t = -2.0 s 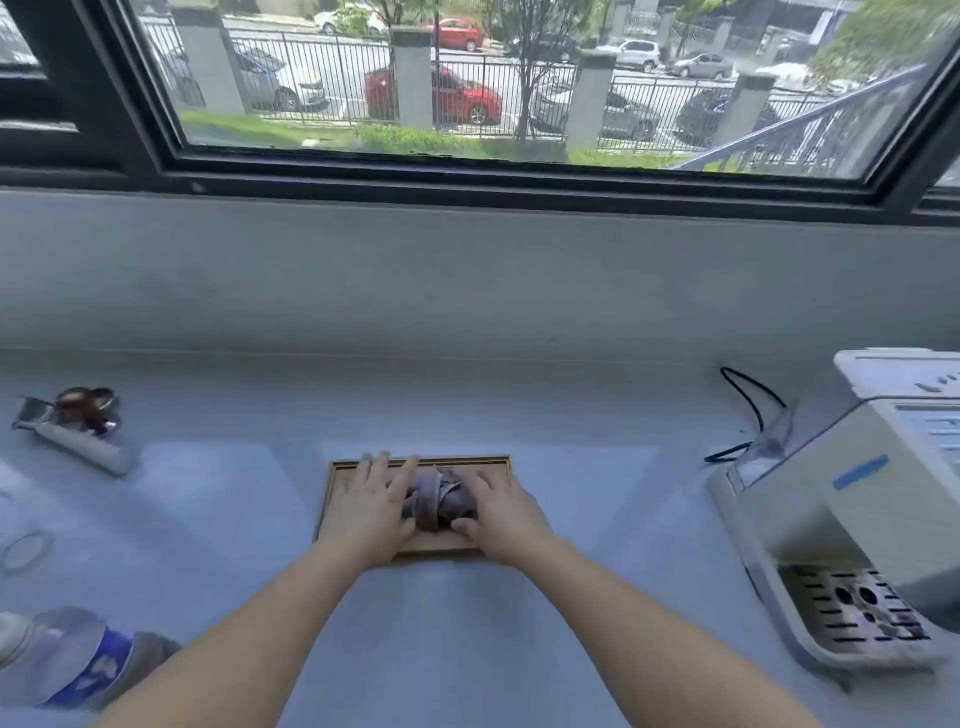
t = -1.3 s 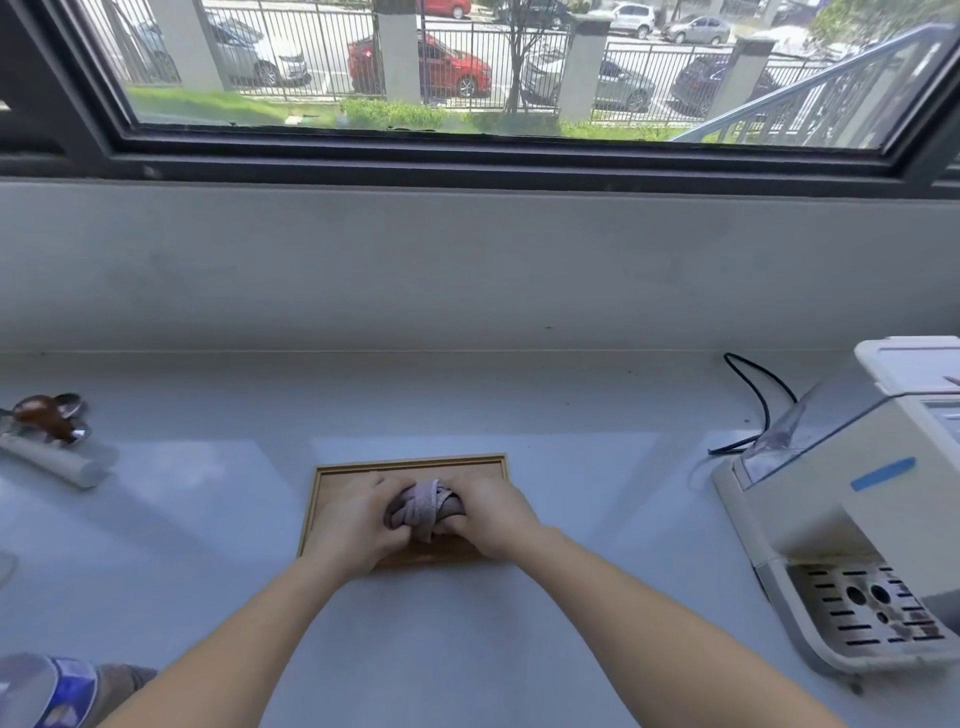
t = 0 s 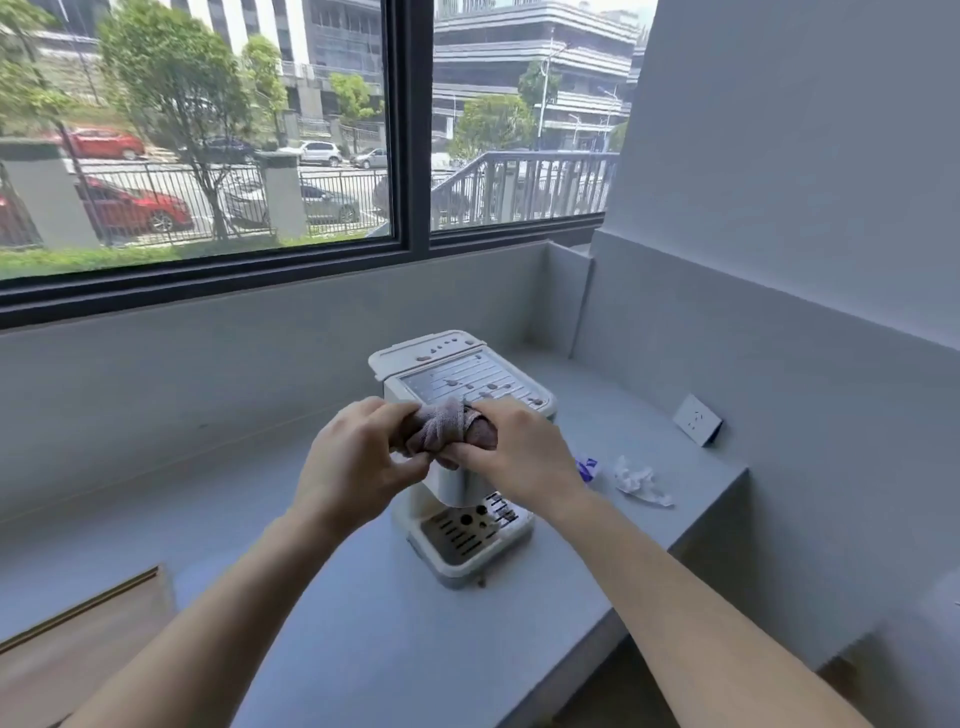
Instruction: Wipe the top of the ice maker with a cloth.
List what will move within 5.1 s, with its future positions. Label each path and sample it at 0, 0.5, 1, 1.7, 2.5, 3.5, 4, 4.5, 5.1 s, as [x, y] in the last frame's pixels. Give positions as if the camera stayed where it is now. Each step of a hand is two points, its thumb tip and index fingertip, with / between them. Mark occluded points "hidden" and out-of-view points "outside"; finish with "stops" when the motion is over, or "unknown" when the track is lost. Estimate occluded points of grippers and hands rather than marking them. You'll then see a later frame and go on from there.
gray-brown cloth: [446, 428] [542, 395] [506, 402] [500, 403] [476, 393] [467, 380] [436, 369] [459, 344] [457, 354]
left hand: [423, 459]/[419, 426] [529, 420]/[509, 408] [495, 430]/[466, 409] [490, 430]/[466, 411] [485, 428]/[466, 423] [486, 430]/[469, 425] [473, 419]/[471, 421] [502, 405]/[456, 377] [505, 405]/[453, 372]
right hand: [442, 450]/[460, 425] [548, 413]/[547, 381] [503, 409]/[503, 373] [522, 402]/[511, 388] [489, 392]/[484, 375] [482, 381]/[476, 373] [447, 367]/[439, 356] [474, 344]/[471, 346] [475, 352]/[472, 359]

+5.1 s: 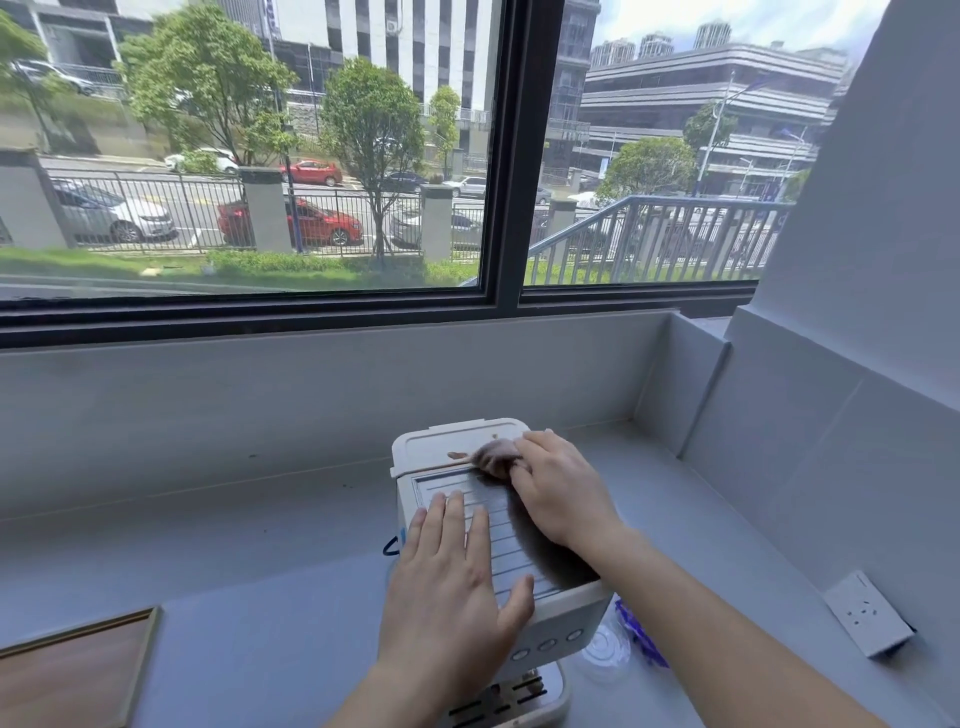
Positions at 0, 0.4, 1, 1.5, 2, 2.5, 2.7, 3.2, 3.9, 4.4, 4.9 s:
gray-brown cloth: [499, 456] [497, 441] [494, 434] [481, 437] [475, 468] [477, 433] [422, 440] [438, 464] [467, 440] [464, 495] [486, 539]
left hand: [527, 572]/[477, 491] [526, 571]/[477, 488] [526, 571]/[478, 489] [525, 573]/[480, 490] [515, 579]/[483, 526] [488, 589]/[472, 562] [487, 588]/[471, 561] [496, 587]/[481, 560] [484, 452]/[488, 433] [470, 523]/[483, 497] [527, 581]/[530, 543]
right hand: [520, 461]/[518, 468] [521, 446]/[507, 438] [508, 438]/[510, 432] [471, 446]/[475, 440] [481, 483]/[475, 460] [487, 437]/[477, 428] [423, 451]/[418, 437] [453, 460]/[446, 424] [509, 488]/[529, 461] [532, 473]/[530, 482] [543, 459]/[533, 487]

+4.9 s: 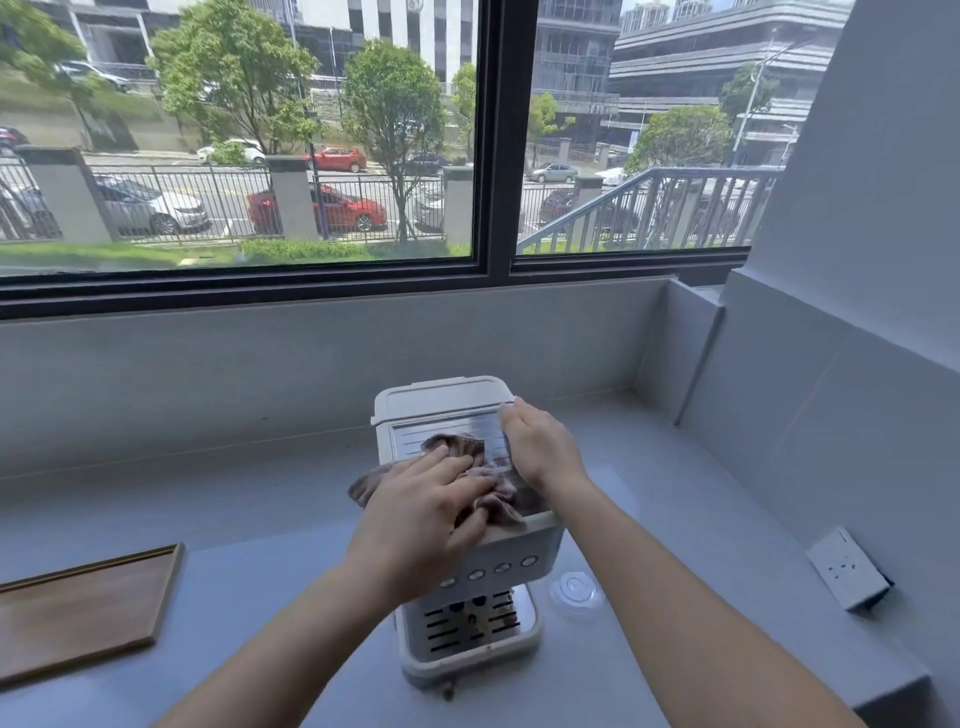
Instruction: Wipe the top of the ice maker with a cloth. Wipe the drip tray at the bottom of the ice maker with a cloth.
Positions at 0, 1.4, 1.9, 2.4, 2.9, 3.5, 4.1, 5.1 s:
gray-brown cloth: [447, 473] [568, 492] [557, 571] [560, 652] [478, 713] [523, 665] [512, 652] [523, 628]
left hand: [481, 509]/[490, 479] [476, 492]/[461, 442] [471, 494]/[456, 471] [434, 535]/[435, 501] [413, 711]/[410, 646] [408, 720]/[409, 651] [406, 727]/[411, 648] [454, 698]/[418, 639]
right hand: [509, 407]/[501, 434] [570, 499]/[559, 496] [535, 575]/[557, 570] [545, 663]/[559, 637] outside/[476, 700] [537, 680]/[539, 658] [510, 681]/[519, 637] [529, 642]/[531, 609]

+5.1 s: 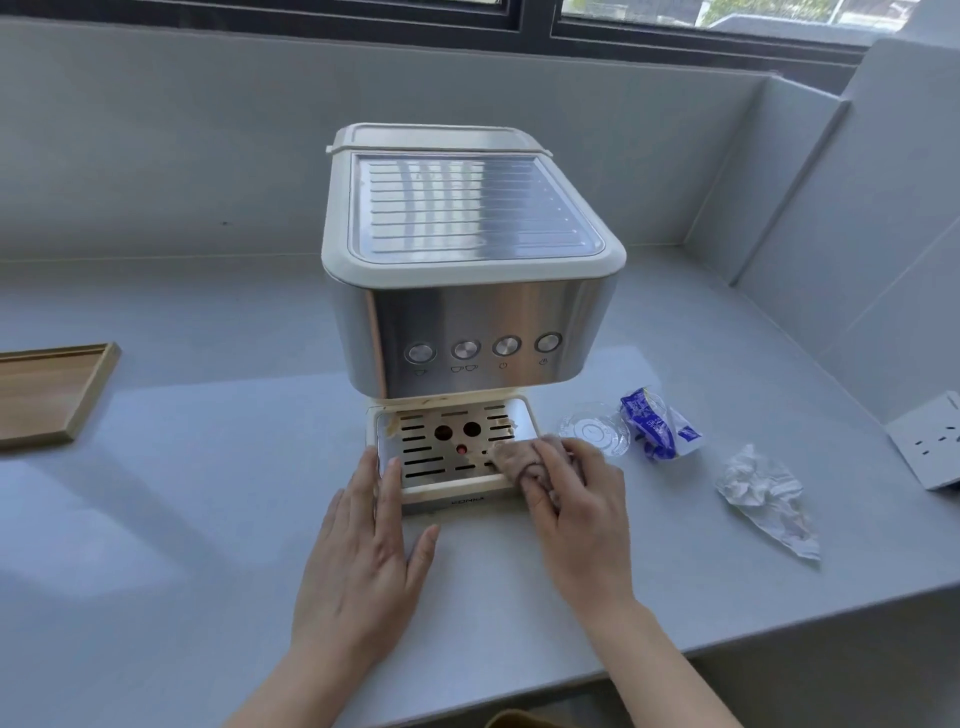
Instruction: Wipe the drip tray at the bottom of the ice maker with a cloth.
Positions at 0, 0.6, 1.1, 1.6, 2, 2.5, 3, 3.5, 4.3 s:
gray-brown cloth: [523, 462] [493, 456] [491, 450] [485, 438] [476, 426] [440, 425] [450, 418] [444, 422] [481, 476]
left hand: [429, 527]/[390, 461] [427, 529]/[389, 462] [424, 528]/[388, 457] [419, 526]/[392, 459] [419, 529]/[392, 457] [414, 532]/[390, 458] [411, 536]/[385, 453] [400, 537]/[384, 458] [366, 547]/[383, 456]
right hand: [530, 478]/[536, 443] [517, 460]/[514, 448] [514, 464]/[509, 452] [510, 443]/[502, 434] [500, 429]/[498, 419] [452, 427]/[456, 420] [473, 414]/[468, 419] [467, 419]/[453, 419] [498, 482]/[481, 463]

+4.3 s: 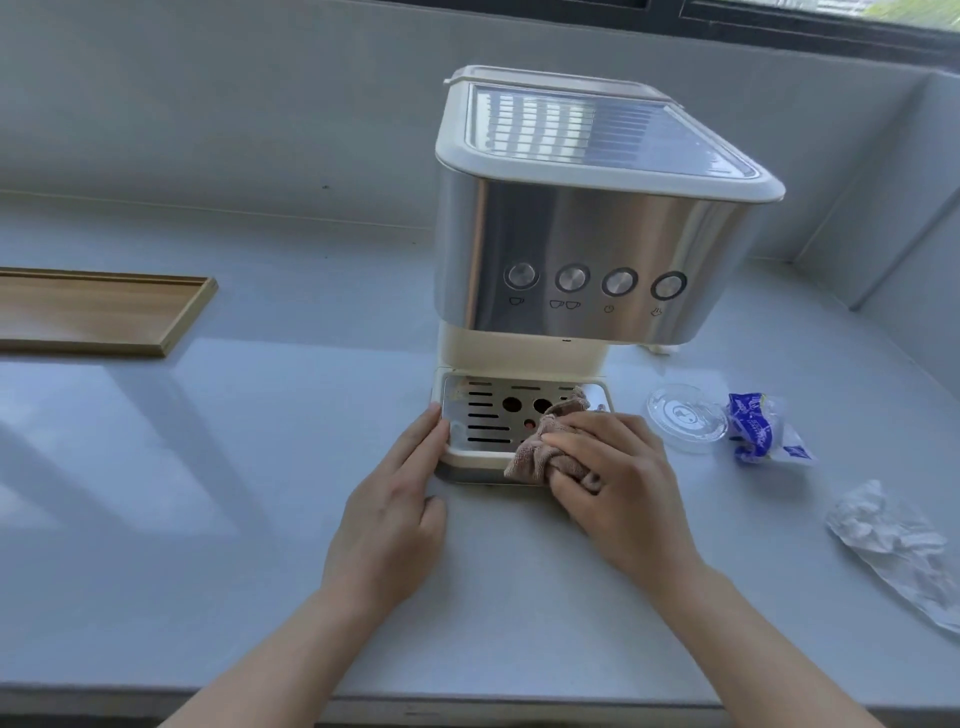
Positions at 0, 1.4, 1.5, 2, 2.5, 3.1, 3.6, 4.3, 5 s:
gray-brown cloth: [549, 453] [509, 419] [533, 416] [462, 390] [471, 395] [460, 447] [443, 469] [610, 540] [649, 464]
left hand: [418, 503]/[448, 414] [500, 451]/[468, 364] [559, 439]/[544, 367] [452, 387]/[467, 371] [458, 387]/[471, 376] [463, 451]/[473, 435] [447, 485]/[451, 470] [608, 563]/[625, 513] [494, 483]/[474, 416]
right hand: [567, 464]/[551, 439] [548, 455]/[582, 397] [554, 448]/[577, 394] [535, 468]/[570, 400] [533, 468]/[571, 400] [535, 466]/[572, 401] [561, 480]/[567, 401] [624, 529]/[629, 461] [637, 486]/[634, 452]

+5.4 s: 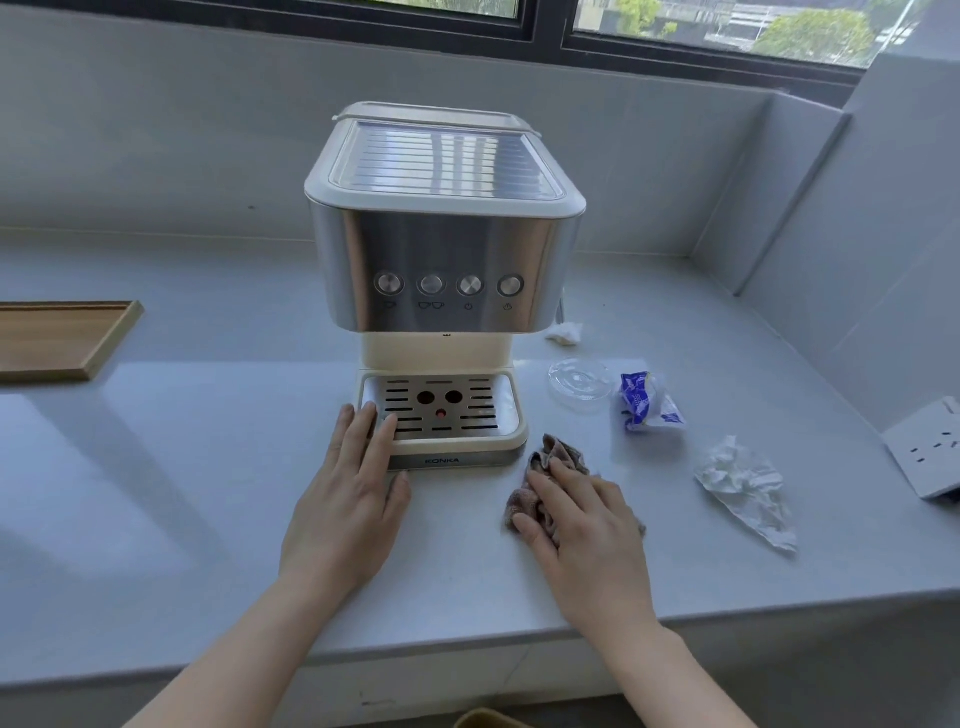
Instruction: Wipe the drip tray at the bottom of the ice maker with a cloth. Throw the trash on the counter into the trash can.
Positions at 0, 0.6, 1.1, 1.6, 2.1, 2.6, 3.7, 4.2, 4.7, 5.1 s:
gray-brown cloth: [552, 488] [460, 523] [463, 533] [320, 522] [47, 506] [37, 491] [29, 486] [29, 486] [29, 486] hidden
left hand: [398, 469]/[387, 410] [379, 527]/[374, 450] [424, 558]/[447, 482] [239, 526]/[277, 482] outside outside [57, 532]/[95, 443] [366, 580]/[389, 492] [620, 541]/[609, 487] [663, 465]/[662, 419]
right hand: [523, 520]/[537, 479] [415, 564]/[426, 485] [443, 565]/[445, 485] [271, 532]/[282, 507] outside outside [140, 501]/[181, 436] [479, 555]/[495, 489] [727, 561]/[727, 508] [740, 488]/[752, 443]

